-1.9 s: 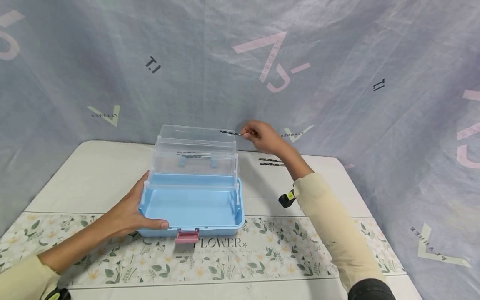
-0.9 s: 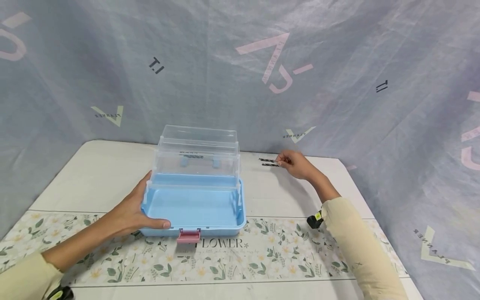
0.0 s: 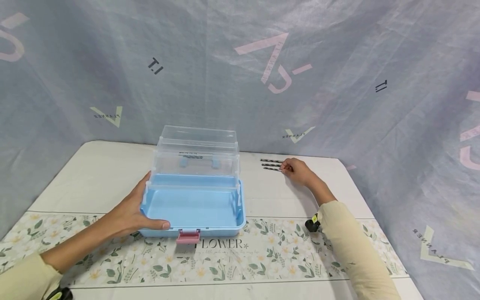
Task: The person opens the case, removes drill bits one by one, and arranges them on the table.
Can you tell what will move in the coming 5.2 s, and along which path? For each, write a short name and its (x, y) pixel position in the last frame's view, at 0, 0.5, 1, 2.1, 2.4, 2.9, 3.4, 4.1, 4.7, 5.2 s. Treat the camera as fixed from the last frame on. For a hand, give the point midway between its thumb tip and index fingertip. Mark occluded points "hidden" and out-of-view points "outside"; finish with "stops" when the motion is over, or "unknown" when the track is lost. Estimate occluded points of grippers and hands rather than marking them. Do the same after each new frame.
right hand: (283, 171) (282, 170) (282, 169) (252, 150) (242, 143) (221, 135) (215, 138) (214, 140) (212, 140) (215, 138)

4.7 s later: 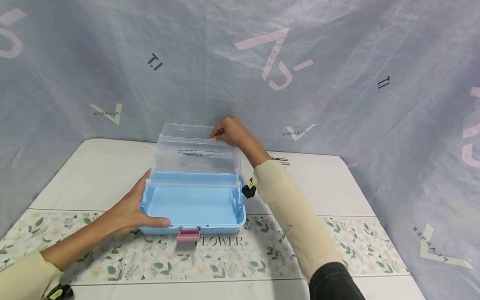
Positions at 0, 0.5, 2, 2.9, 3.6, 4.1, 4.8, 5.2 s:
thin silver drill bit: (199, 138) (201, 133) (225, 139) (265, 155) (276, 170) stops
right hand: (212, 138) (215, 135) (243, 145) (279, 160) (289, 172) stops

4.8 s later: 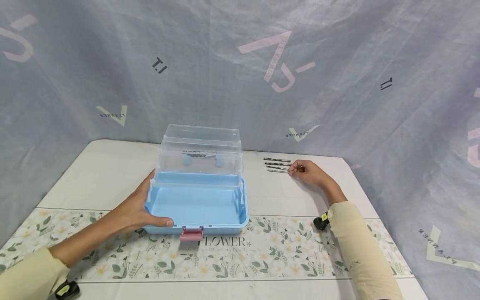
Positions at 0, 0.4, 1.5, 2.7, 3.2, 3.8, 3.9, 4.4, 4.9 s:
right hand: (291, 173) (292, 171) (273, 150) (226, 144) (216, 148) stops

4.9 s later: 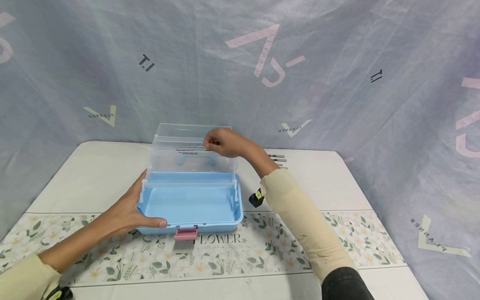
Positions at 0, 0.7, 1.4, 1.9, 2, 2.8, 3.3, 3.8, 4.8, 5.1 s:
thin silver drill bit: (192, 146) (196, 140) (211, 139) (232, 144) (237, 144) (262, 155) (270, 168) (274, 171) stops
right hand: (206, 147) (212, 141) (228, 141) (248, 145) (252, 146) (277, 158) (283, 168) stops

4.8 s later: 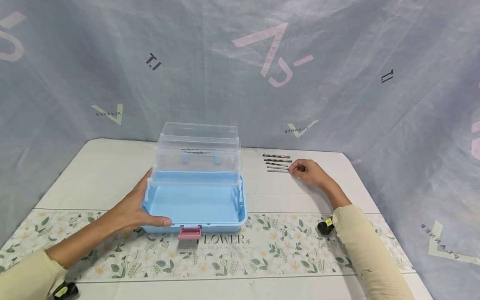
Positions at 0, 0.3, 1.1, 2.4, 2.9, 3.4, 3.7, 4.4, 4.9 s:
thin silver drill bit: (279, 172) (280, 172) (289, 173) stops
right hand: (292, 172) (292, 171) (289, 164) (271, 156) (250, 147) (234, 142) (226, 140) (212, 145) (213, 148)

